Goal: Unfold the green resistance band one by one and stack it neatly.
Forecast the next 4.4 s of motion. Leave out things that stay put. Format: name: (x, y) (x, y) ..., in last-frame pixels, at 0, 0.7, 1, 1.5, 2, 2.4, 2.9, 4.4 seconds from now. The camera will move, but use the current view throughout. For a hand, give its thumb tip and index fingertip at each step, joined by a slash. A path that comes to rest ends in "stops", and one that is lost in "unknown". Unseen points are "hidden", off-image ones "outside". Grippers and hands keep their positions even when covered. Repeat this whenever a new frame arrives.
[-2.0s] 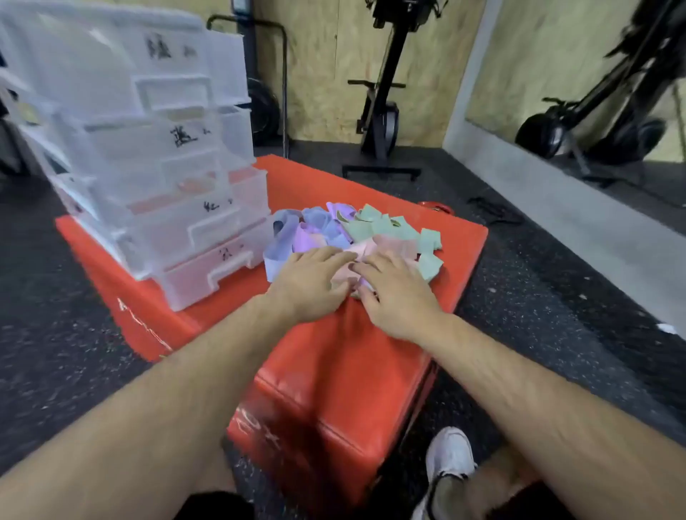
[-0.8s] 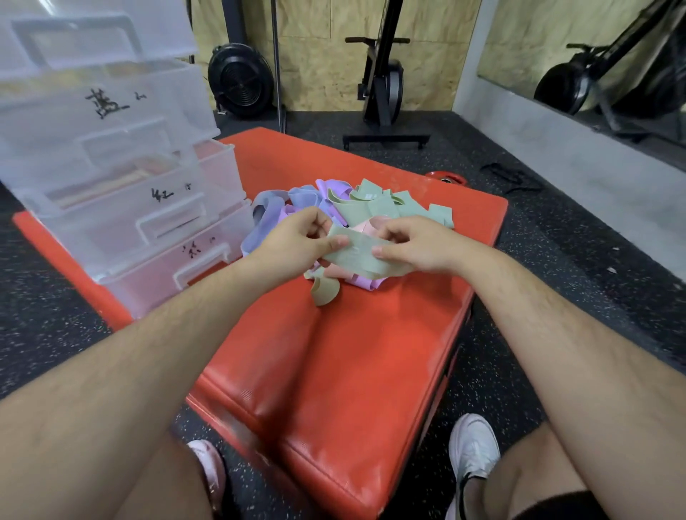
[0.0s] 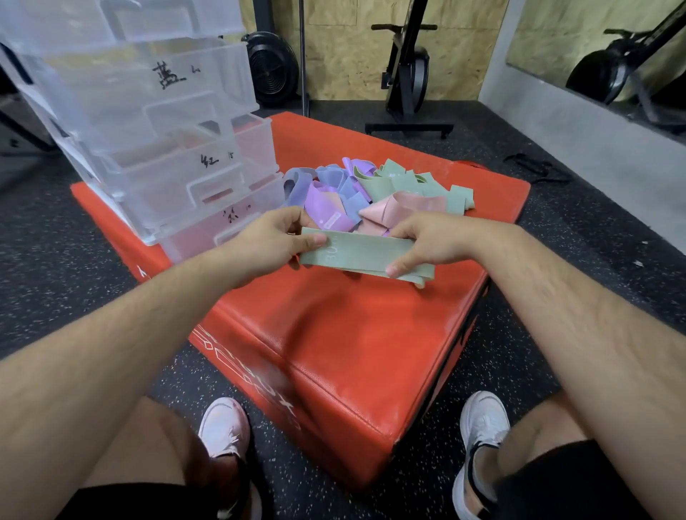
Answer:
green resistance band: (362, 255) (355, 297) (356, 292) (351, 289) (351, 289) (351, 289) (351, 289) hidden
green resistance band: (349, 254) (349, 254) (349, 254) (349, 254) (339, 220) (328, 196) (316, 189) (355, 288)
left hand: (325, 238)/(313, 240) (284, 291)/(270, 287) (287, 289)/(271, 274) (339, 261)/(312, 262) (333, 206)/(329, 220) (313, 150)/(322, 171) (287, 166)/(289, 171) (282, 290)/(272, 283)
right hand: (386, 273)/(394, 262) (437, 292)/(432, 278) (437, 288)/(432, 287) (375, 264)/(372, 256) (343, 233)/(329, 213) (329, 183)/(352, 204) (335, 212)/(343, 216) (423, 278)/(423, 267)

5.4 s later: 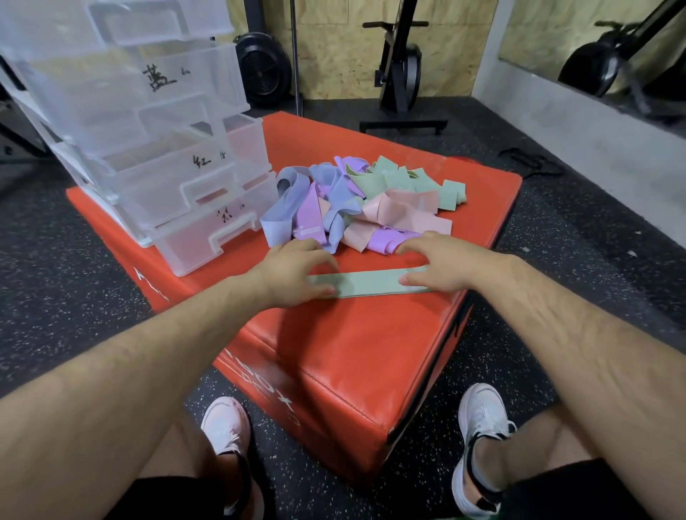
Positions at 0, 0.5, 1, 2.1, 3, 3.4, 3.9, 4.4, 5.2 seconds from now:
green resistance band: hidden hidden hidden (342, 185) (325, 184) (342, 230) (349, 274) (351, 281) (358, 283)
green resistance band: hidden hidden hidden (379, 230) (379, 230) (379, 230) (379, 230) (379, 230) (388, 199)
left hand: (337, 288)/(335, 270) (377, 214)/(376, 208) (381, 200)/(378, 201) (326, 169)/(323, 169) (252, 166)/(250, 171) (264, 229)/(253, 228) (276, 270)/(265, 264) (277, 281)/(267, 268) (383, 223)/(375, 212)
right hand: (400, 279)/(397, 251) (392, 196)/(386, 187) (396, 179)/(389, 177) (338, 193)/(345, 181) (389, 193)/(393, 195) (423, 220)/(419, 212) (427, 271)/(424, 261) (421, 272)/(419, 261) (396, 211)/(404, 212)

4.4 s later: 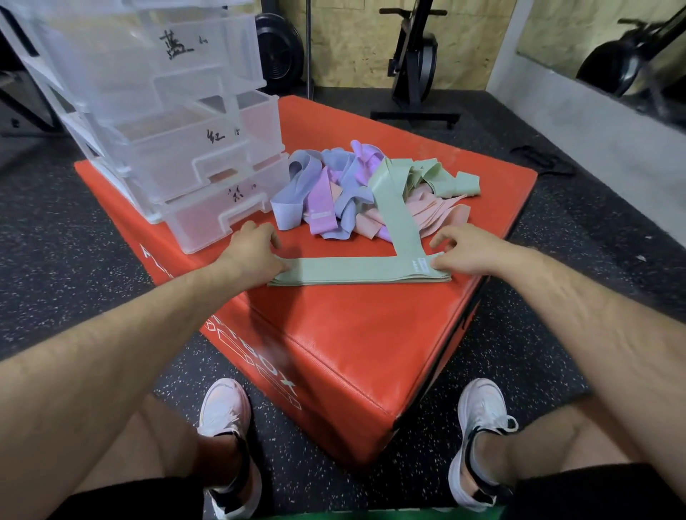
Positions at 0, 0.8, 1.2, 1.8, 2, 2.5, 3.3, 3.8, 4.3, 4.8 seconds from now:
green resistance band: (396, 209) (408, 183) (396, 165) (335, 179) (328, 177) (335, 188) (354, 263) (364, 270) stops
left hand: (286, 264)/(277, 251) (397, 210)/(390, 198) (384, 194)/(379, 189) (342, 182)/(332, 185) (311, 172)/(304, 177) (262, 181)/(258, 188) (289, 259)/(292, 248) (293, 288)/(312, 265) (307, 285)/(320, 257) (377, 208)/(386, 188)
right hand: (433, 262)/(430, 251) (410, 199)/(419, 199) (399, 178)/(406, 172) (346, 191)/(355, 201) (354, 201)/(366, 202) (419, 194)/(421, 183) (423, 254)/(421, 240) (428, 287)/(415, 254) (419, 279)/(411, 248) (401, 206)/(389, 201)

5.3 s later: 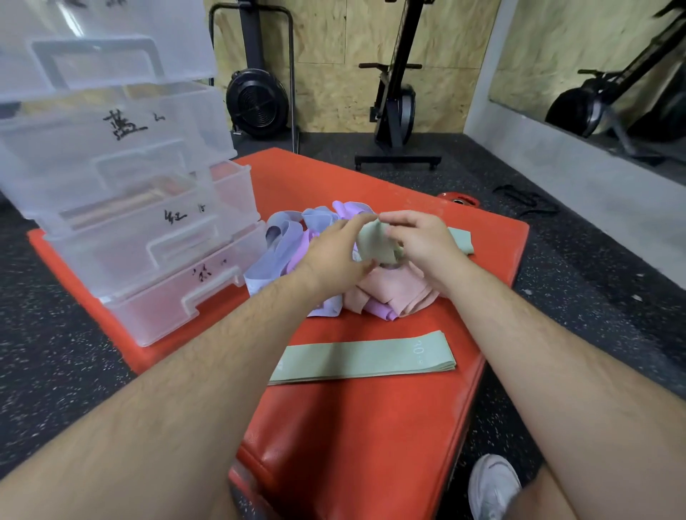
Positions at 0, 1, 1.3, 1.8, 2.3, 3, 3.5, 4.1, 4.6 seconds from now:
green resistance band: (377, 242) (341, 272) (346, 277) (353, 281) (331, 265) (337, 281) (344, 351) (350, 356) (353, 359)
left hand: (378, 258)/(381, 226) (349, 235)/(346, 205) (342, 246)/(340, 230) (347, 220)/(346, 231) (301, 224)/(293, 227) (241, 272)/(230, 273) (253, 355)/(237, 350) (281, 395)/(294, 364) (328, 360)/(328, 319)
right hand: (389, 230)/(379, 217) (355, 243)/(356, 215) (370, 241)/(354, 227) (350, 233)/(352, 243) (336, 277)/(342, 268) (415, 281)/(419, 271) (432, 336)/(428, 335) (433, 370)/(414, 343) (394, 335)/(388, 303)

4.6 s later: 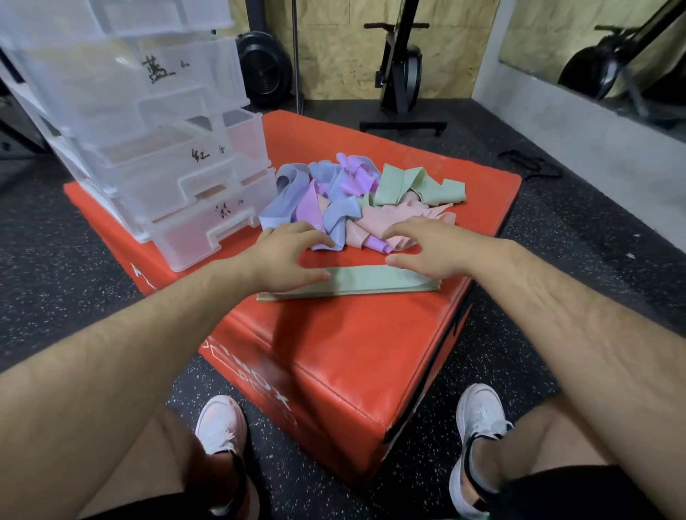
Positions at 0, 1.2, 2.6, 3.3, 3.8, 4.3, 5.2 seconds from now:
green resistance band: (397, 183) (382, 185) (333, 190) (348, 265) (345, 278) stops
left hand: (331, 273)/(332, 246) (377, 197)/(378, 174) (272, 161)/(266, 171) (268, 259)/(256, 254) (276, 275)/(268, 259) (294, 299)/(299, 271) (366, 208)/(357, 203)
right hand: (387, 257)/(384, 234) (395, 197)/(385, 193) (404, 213)/(404, 213) (426, 244)/(420, 242) (408, 272)/(407, 262) (412, 292)/(403, 267) (368, 201)/(355, 206)

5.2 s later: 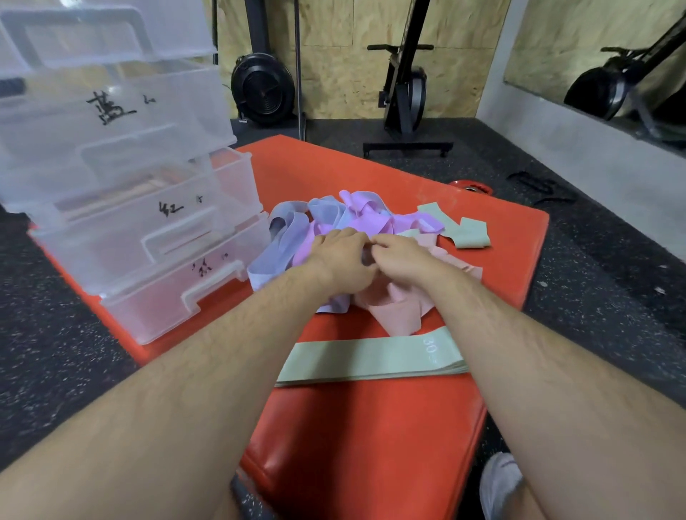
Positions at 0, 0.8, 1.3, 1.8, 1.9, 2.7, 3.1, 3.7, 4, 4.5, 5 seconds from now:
green resistance band: hidden (365, 182) (371, 259) (340, 291) (337, 292) (339, 278) (353, 341) (368, 352) (371, 353) (378, 355) (378, 355)
pink resistance band: (397, 313) (397, 313) (397, 313) (397, 313) (397, 313) (397, 313) (397, 313) (397, 313) (397, 313) (381, 310) (375, 299)
left hand: (376, 262)/(364, 253) (361, 210)/(354, 152) (346, 237)/(347, 220) (320, 243)/(320, 223) (314, 241)/(310, 225) (242, 267)/(228, 260) (268, 334)/(258, 325) (314, 394)/(320, 353) (338, 389)/(332, 351) (376, 322)/(380, 306) (373, 312)/(370, 280)
right hand: (377, 251)/(362, 256) (395, 177)/(376, 139) (378, 233)/(378, 222) (330, 254)/(337, 257) (319, 255)/(329, 258) (442, 281)/(435, 266) (450, 337)/(445, 327) (437, 378)/(429, 345) (417, 356)/(423, 343) (387, 328)/(380, 320) (395, 287)/(389, 267)

